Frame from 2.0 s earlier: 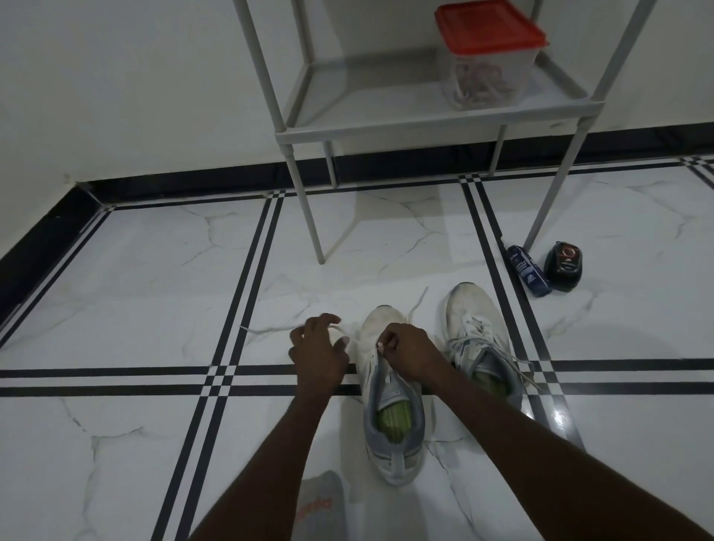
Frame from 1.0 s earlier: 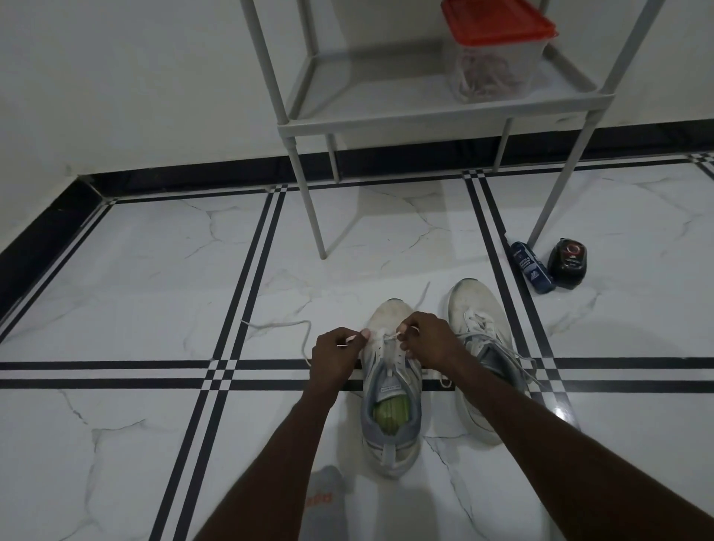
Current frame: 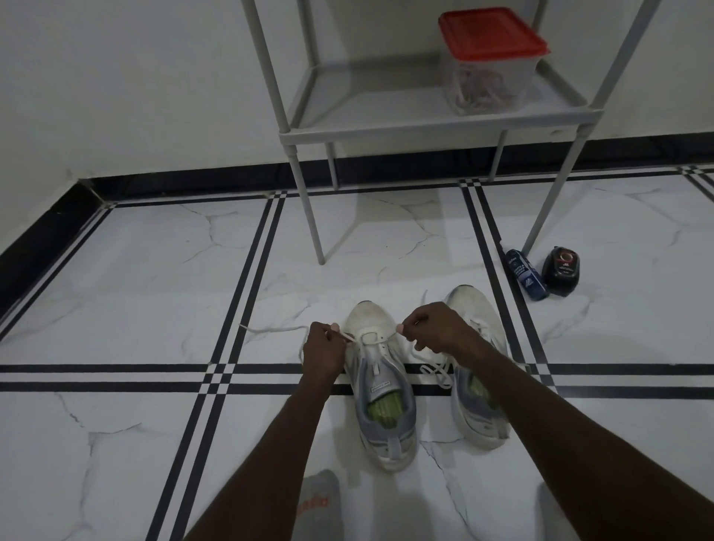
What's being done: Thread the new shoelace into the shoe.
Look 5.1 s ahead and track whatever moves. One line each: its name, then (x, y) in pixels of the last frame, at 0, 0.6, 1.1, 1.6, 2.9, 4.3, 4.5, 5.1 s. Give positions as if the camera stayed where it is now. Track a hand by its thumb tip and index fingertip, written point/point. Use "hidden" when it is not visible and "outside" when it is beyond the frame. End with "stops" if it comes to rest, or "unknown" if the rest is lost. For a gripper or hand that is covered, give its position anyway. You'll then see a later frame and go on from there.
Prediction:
white shoelace: (366, 341) (379, 326) (347, 306) (367, 314) (344, 326) (313, 350) stops
left hand: (334, 323)/(336, 333) (378, 306)/(379, 308) (311, 297)/(315, 295) (384, 310)/(385, 293) (334, 323)/(322, 303) (375, 335)/(377, 341) (371, 333)/(373, 338) (375, 336)/(375, 345)
right hand: (398, 327)/(405, 335) (393, 288)/(403, 301) (392, 276)/(401, 285) (378, 287)/(386, 296) (399, 311)/(387, 312) (393, 344)/(384, 346) (391, 345)/(382, 347) (392, 342)/(392, 350)

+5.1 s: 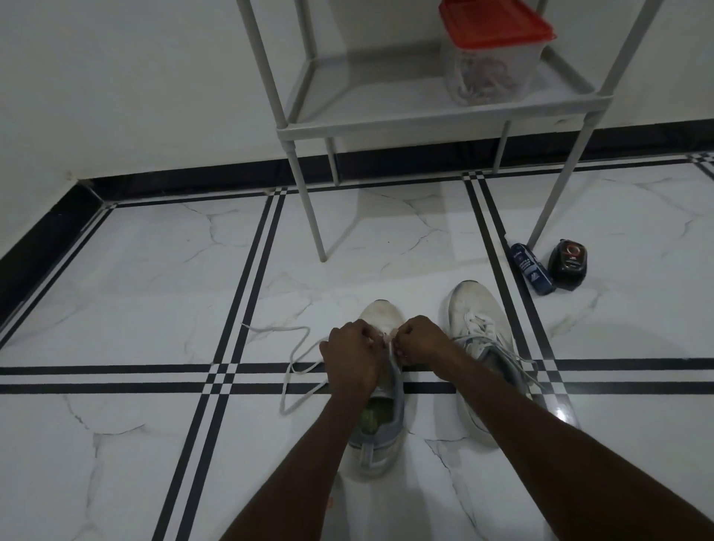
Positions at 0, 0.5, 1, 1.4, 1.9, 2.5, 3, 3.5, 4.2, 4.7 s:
white shoelace: (318, 348) (353, 330) (372, 332) (374, 333) (384, 335) (370, 341) stops
left hand: (378, 334)/(378, 343) (383, 343)/(380, 368) (384, 345)/(379, 370) (386, 345)/(384, 366) (383, 346)/(379, 367) (346, 340)/(341, 344) (362, 335)/(355, 353) (338, 333)/(341, 347) stops
right hand: (396, 340)/(396, 348) (496, 269)/(484, 264) (436, 296)/(438, 308) (396, 336)/(393, 323) (435, 316)/(437, 291) (394, 335)/(396, 338) (396, 334)/(398, 338) (397, 328)/(399, 335) (396, 332)/(397, 336) (382, 329)/(394, 356)

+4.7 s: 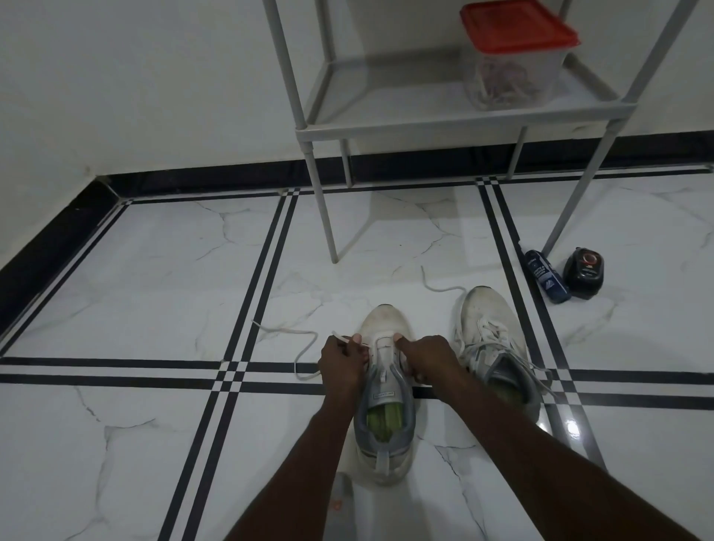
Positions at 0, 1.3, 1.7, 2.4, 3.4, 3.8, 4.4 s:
white shoelace: (382, 342) (399, 274) (401, 187) (389, 68) (381, 44) (387, 92) (379, 293)
left hand: (354, 333)/(354, 345) (357, 241)/(380, 244) (351, 72)/(378, 89) outside outside outside (356, 291)/(330, 279)
right hand: (394, 332)/(406, 360) (404, 223)/(386, 236) (403, 60)/(378, 84) outside outside outside (400, 298)/(399, 303)

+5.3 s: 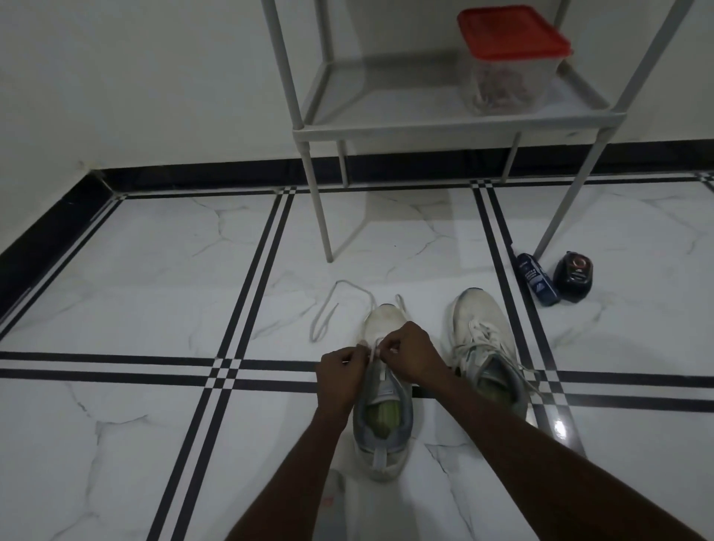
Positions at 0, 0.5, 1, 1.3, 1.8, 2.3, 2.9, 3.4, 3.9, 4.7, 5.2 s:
white shoelace: (366, 307) (368, 309) (357, 332) (348, 340) (351, 338) (347, 340) (348, 350) (353, 332) (342, 302) (346, 310) (333, 322)
left hand: (364, 346)/(369, 370) (362, 357)/(368, 355) (345, 352)/(343, 348) (322, 340)/(323, 348) (354, 348)/(353, 350) (375, 347)/(368, 352) (337, 347)/(332, 328) (343, 327)/(342, 334) (308, 304)/(302, 331) (328, 312)/(331, 335) (318, 306)/(312, 323)
right hand: (381, 349)/(383, 361) (373, 357)/(390, 367) (380, 355)/(394, 378) (380, 353)/(396, 377) (382, 354)/(391, 377) (380, 351)/(392, 379) (383, 354)/(390, 376) (381, 351)/(391, 360) (379, 293)/(377, 290) (371, 305)/(363, 301) (348, 326)/(343, 328)

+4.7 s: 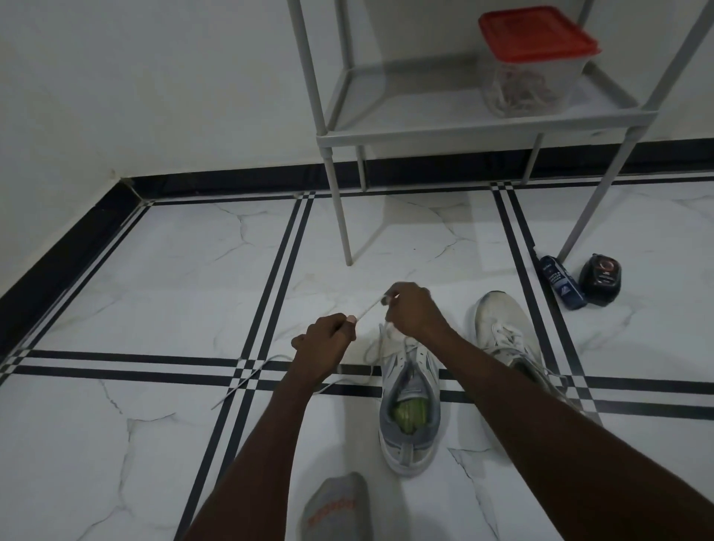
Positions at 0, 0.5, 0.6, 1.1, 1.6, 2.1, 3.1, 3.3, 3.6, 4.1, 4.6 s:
white shoelace: (368, 312) (356, 325) (354, 326) (372, 336) (388, 345) (384, 344) (384, 345) (383, 346) (384, 345) (382, 346) (391, 347)
left hand: (351, 315)/(353, 338) (340, 309)/(334, 326) (335, 303)/(330, 316) (354, 306)/(355, 297) (391, 338)/(396, 342) (404, 349)/(405, 355) (400, 344)/(397, 346) (404, 344)/(398, 345) (401, 343)/(399, 345) (385, 345)/(388, 349) (403, 356)/(402, 364)
right hand: (392, 308)/(384, 304) (370, 328)/(365, 331) (371, 334)/(366, 335) (398, 338)/(399, 321) (412, 367)/(423, 351) (423, 354)/(415, 352) (419, 354)/(415, 352) (416, 353)/(412, 351) (421, 352)/(417, 354) (408, 355)/(408, 356) (437, 336)/(435, 342)

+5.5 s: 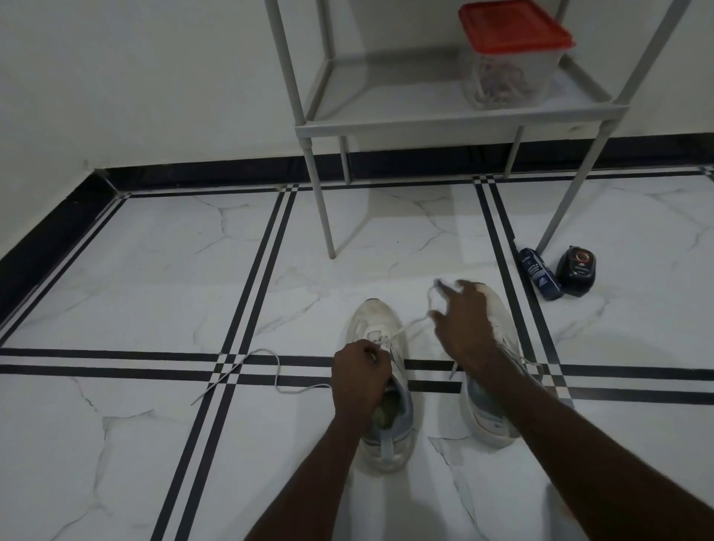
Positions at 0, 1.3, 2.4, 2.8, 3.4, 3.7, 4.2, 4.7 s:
white shoelace: (390, 336) (377, 346) (399, 302) (397, 316) (398, 307) (402, 316) (371, 326) (375, 344)
left hand: (382, 348)/(382, 353) (357, 349)/(354, 347) (384, 307)/(370, 288) (382, 295)/(372, 281) (379, 305)/(391, 309) (408, 315)/(408, 314) (365, 314)/(369, 310) (384, 368)/(371, 352)
right hand: (438, 308)/(441, 281) (395, 348)/(392, 339) (421, 296)/(428, 306) (413, 299)/(420, 309) (406, 301)/(411, 308) (406, 303)/(412, 309) (382, 318)/(373, 322) (384, 333)/(383, 335)

